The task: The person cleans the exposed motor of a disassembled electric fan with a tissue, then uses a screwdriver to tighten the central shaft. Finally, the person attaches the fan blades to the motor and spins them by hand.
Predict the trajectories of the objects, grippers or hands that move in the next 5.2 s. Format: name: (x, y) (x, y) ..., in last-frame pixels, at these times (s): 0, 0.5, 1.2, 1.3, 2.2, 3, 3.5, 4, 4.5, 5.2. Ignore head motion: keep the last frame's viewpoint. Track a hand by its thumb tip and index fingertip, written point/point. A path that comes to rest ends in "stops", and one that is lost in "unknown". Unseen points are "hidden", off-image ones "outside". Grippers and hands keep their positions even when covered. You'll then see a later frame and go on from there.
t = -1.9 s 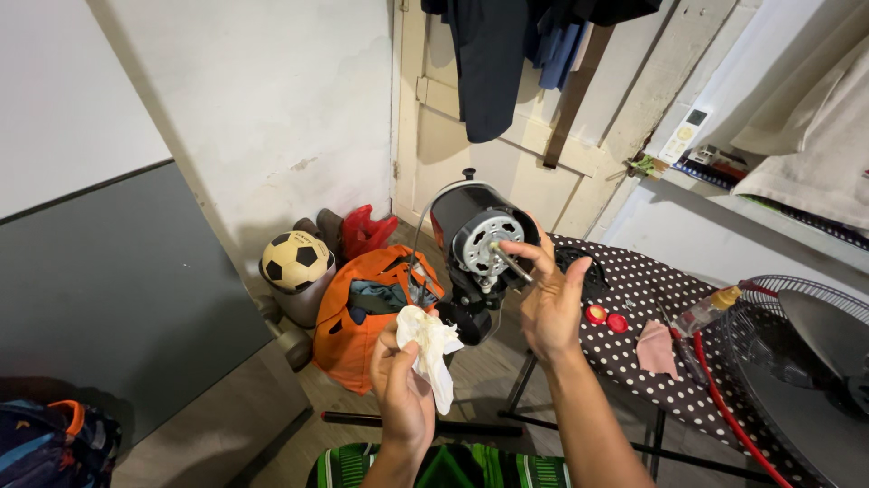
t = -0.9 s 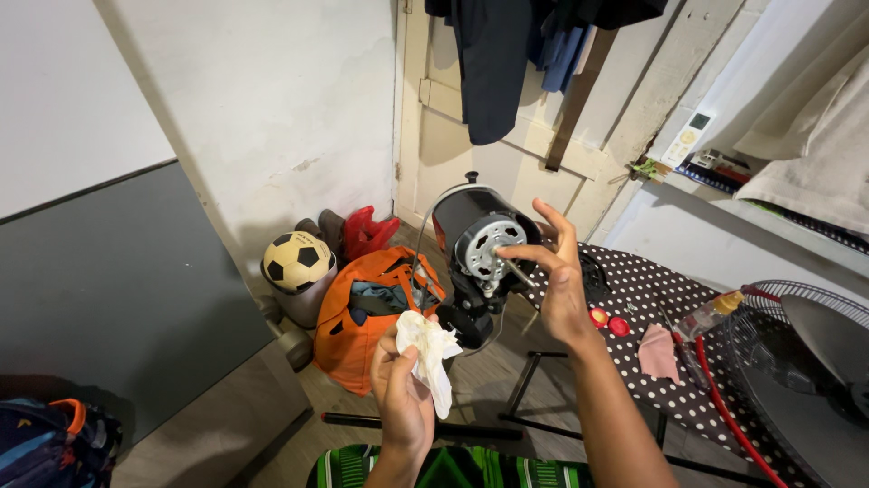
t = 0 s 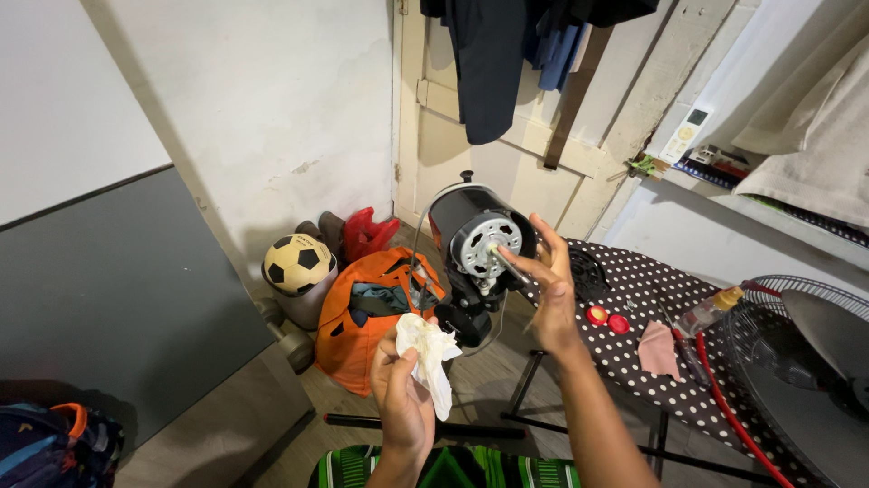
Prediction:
crumpled white tissue: (429, 355) (427, 354) (426, 355) (424, 356) (414, 367) (420, 383) (412, 378) (402, 377) (400, 377) (409, 383)
left hand: (409, 349)/(413, 351) (408, 351)/(410, 347) (407, 351)/(409, 348) (405, 354)/(407, 352) (395, 365)/(399, 361) (399, 381)/(401, 373) (390, 375)/(392, 367) (382, 376)/(383, 374) (380, 376)/(381, 375) (388, 384)/(391, 374)
right hand: (567, 283)/(502, 252) (560, 272)/(498, 252) (574, 295)/(507, 262) (584, 293)/(518, 252) (551, 305)/(538, 247) (552, 301)/(537, 246) (551, 257)/(499, 237) (534, 253)/(489, 254) (567, 251)/(499, 248) (517, 320)/(534, 264)

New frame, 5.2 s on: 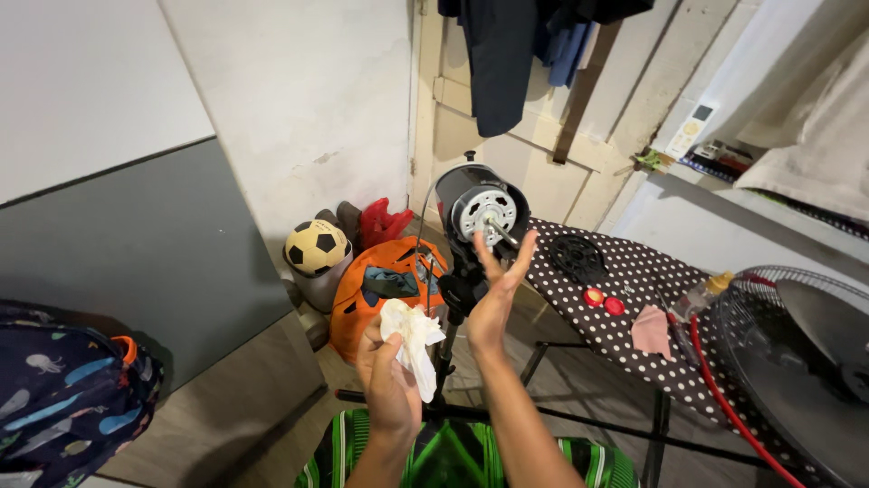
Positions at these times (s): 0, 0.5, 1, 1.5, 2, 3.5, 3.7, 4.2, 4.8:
crumpled white tissue: (413, 339) (432, 336) (425, 333) (420, 329) (415, 330) (409, 334) (409, 335) (412, 332) (465, 329)
left hand: (393, 338)/(396, 330) (412, 327)/(411, 330) (406, 326)/(401, 322) (401, 322)/(399, 319) (397, 323)/(394, 323) (389, 327)/(388, 328) (389, 328)/(389, 327) (394, 326)/(392, 323) (444, 324)/(440, 303)
right hand: (510, 281)/(529, 236) (568, 328)/(511, 306) (589, 203)/(501, 217) (584, 219)/(501, 231) (569, 222)/(503, 219) (561, 212)/(515, 185) (573, 218)/(528, 180) (563, 245)/(509, 215) (583, 323)/(511, 311)

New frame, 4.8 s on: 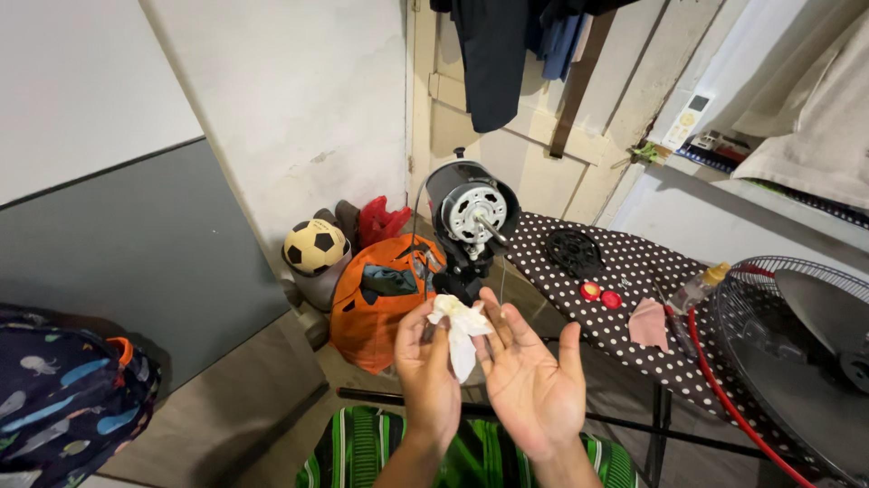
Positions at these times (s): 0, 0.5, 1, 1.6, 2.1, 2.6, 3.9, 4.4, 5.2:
crumpled white tissue: (460, 328) (445, 337) (436, 334) (432, 336) (428, 335) (426, 337) (477, 336) (473, 341) (473, 328)
left hand: (439, 323)/(435, 302) (424, 331)/(422, 313) (417, 329)/(414, 310) (413, 330)/(412, 311) (410, 330)/(408, 311) (407, 333)/(404, 313) (453, 324)/(465, 301) (452, 337)/(470, 318) (456, 322)/(473, 310)
right hand: (579, 320)/(505, 310) (595, 209)/(508, 208) (567, 203)/(489, 221) (564, 214)/(511, 189) (532, 208)/(493, 223) (545, 207)/(496, 217) (594, 331)/(491, 318) (563, 348)/(462, 326) (491, 361)/(504, 335)

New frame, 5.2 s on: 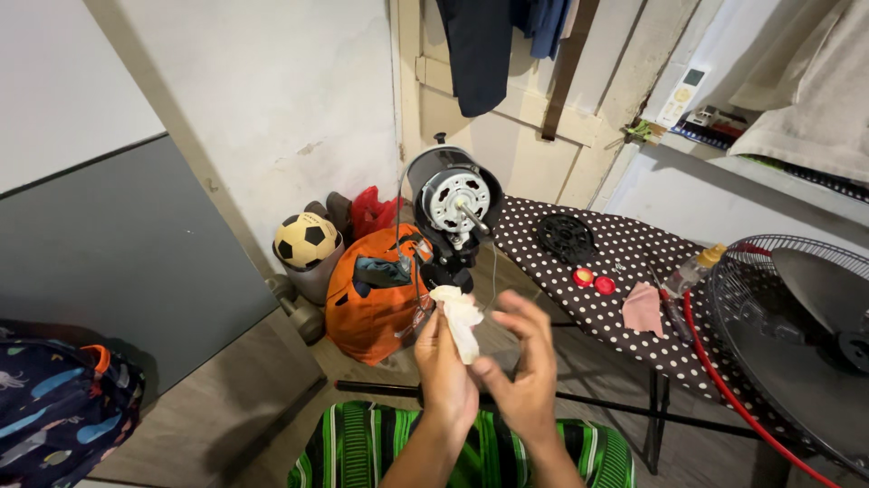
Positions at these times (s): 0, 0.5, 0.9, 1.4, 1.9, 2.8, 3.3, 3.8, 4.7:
crumpled white tissue: (459, 317) (498, 313) (514, 307) (546, 297) (532, 297) (528, 252) (519, 218) (525, 206) hidden
black stand fan motor head with metal shaft: (455, 192) (455, 192) (455, 192) (455, 192) (455, 192) (455, 192) (455, 192) (458, 193) (475, 210)
left hand: (442, 312)/(460, 299) (504, 329)/(507, 314) (512, 313)/(493, 288) (531, 307)/(543, 291) (525, 300)/(530, 293) (504, 294)/(494, 284) (414, 323)/(423, 287) (435, 184)/(447, 133) (478, 184)/(474, 166)
right hand: (476, 351)/(488, 324) (516, 328)/(516, 318) (532, 329)/(531, 309) (542, 328)/(537, 311) (530, 339)/(539, 302) (536, 259)/(545, 260) (525, 225)/(531, 212) (486, 252)/(516, 237) (512, 255)/(542, 265)

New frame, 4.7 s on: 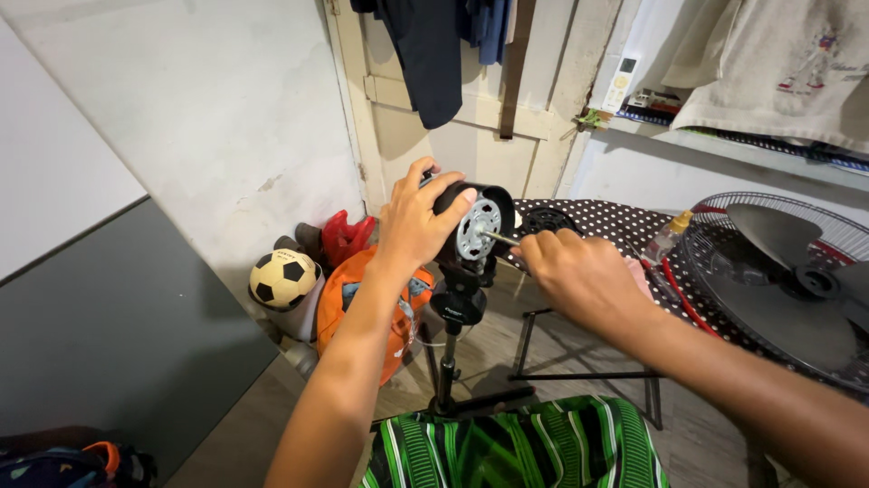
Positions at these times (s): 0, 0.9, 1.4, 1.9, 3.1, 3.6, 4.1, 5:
right hand: (516, 257)/(545, 261) (511, 234)/(528, 262) (518, 241)/(542, 261) (516, 259)/(543, 268) (507, 246)/(537, 261) (511, 255)/(538, 263) (508, 257)/(534, 262) (505, 248)/(543, 259)

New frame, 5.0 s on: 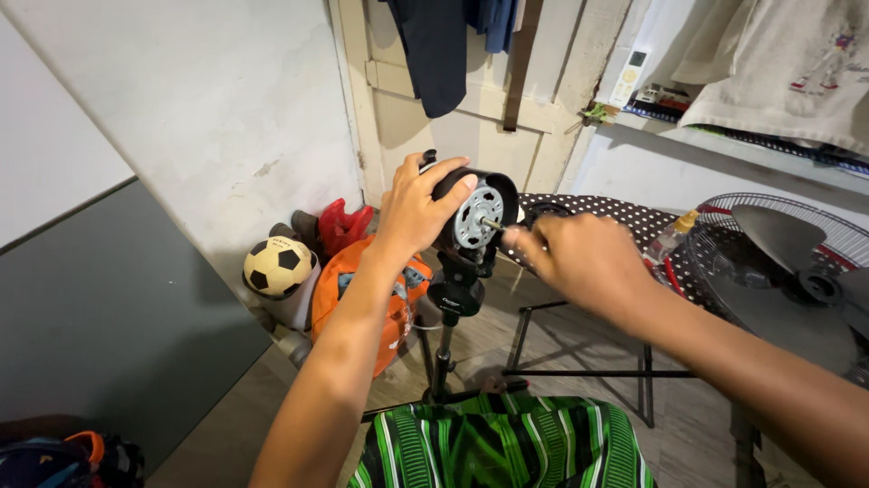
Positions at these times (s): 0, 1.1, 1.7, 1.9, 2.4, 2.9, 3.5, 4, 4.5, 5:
right hand: (512, 237)/(550, 249) (512, 224)/(526, 257) (504, 219)/(533, 248) (508, 245)/(542, 256) (512, 223)/(530, 264) (531, 247)/(527, 234) (504, 227)/(532, 239) (519, 240)/(543, 247) (511, 225)/(521, 266) (506, 243)/(523, 245)

